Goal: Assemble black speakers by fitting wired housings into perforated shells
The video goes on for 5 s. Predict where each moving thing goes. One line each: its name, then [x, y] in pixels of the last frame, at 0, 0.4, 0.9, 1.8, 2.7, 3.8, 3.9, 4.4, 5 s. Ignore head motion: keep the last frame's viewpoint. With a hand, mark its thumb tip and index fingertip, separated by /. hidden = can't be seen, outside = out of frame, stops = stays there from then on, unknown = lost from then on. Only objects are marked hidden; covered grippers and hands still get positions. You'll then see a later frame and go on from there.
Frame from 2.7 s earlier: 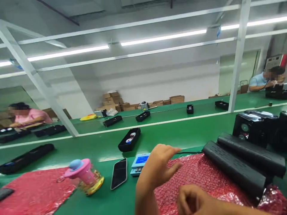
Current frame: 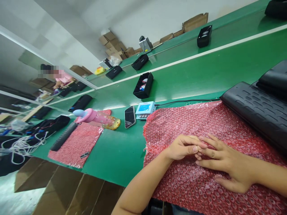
left hand: [199, 151]/[205, 148] [193, 140]/[191, 140] [197, 144]/[191, 141] [199, 148]/[200, 143] [202, 156]/[204, 156] [202, 154]/[203, 156] [201, 148]/[202, 150] [224, 175]/[224, 171] [221, 170]/[218, 167]
right hand: [218, 176]/[196, 163] [216, 171]/[198, 158] [216, 171]/[198, 160] [217, 176]/[199, 168] [216, 180]/[200, 171] [211, 162]/[197, 152] [210, 162]/[197, 149] [212, 163]/[222, 164] [211, 164]/[220, 165]

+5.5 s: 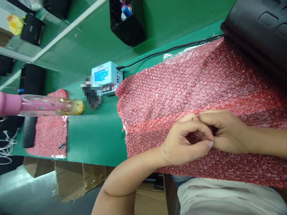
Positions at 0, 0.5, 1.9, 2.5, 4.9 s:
left hand: [215, 145]/[212, 146] [214, 144]/[211, 144] [217, 146]/[219, 141] [213, 144]/[214, 145] [82, 109]/[73, 102]
right hand: [202, 136]/[211, 140] [201, 134]/[211, 138] [197, 132]/[219, 134] [201, 134]/[216, 137] unknown

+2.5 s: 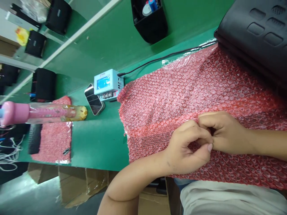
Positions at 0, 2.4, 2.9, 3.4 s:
black wired speaker housing: [149, 17] hidden hidden [169, 147]
left hand: [212, 147]/[212, 148] [86, 115]/[77, 109] [91, 113]/[73, 111] [85, 114]/[78, 109]

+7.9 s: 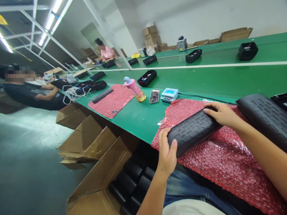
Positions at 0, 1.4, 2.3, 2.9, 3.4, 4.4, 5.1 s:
left hand: [173, 140]/[171, 129] [174, 142]/[174, 129] [174, 144]/[172, 131] [184, 153]/[168, 134] [186, 151]/[170, 133] stops
right hand: [205, 110]/[202, 108] [198, 92]/[201, 78] [199, 143]/[185, 122] [196, 142]/[185, 122] stops

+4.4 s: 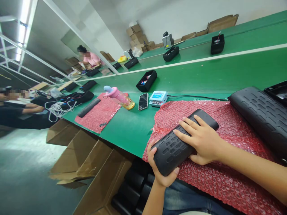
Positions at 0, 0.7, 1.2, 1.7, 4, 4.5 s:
black perforated speaker shell: [184, 141] [184, 141] [182, 138] [155, 131] [148, 129] [148, 129]
black wired speaker housing: [147, 81] [147, 81] [147, 81] [147, 81] [193, 78] [205, 158]
left hand: [177, 166]/[155, 149] [177, 165]/[156, 148] [175, 163]/[154, 145] [152, 148]/[133, 141] [203, 53]/[190, 74] [225, 177]/[205, 166]
right hand: [191, 154]/[175, 132] [190, 154]/[175, 132] [187, 153]/[174, 130] [187, 135]/[185, 122] [185, 140]/[184, 131] unknown

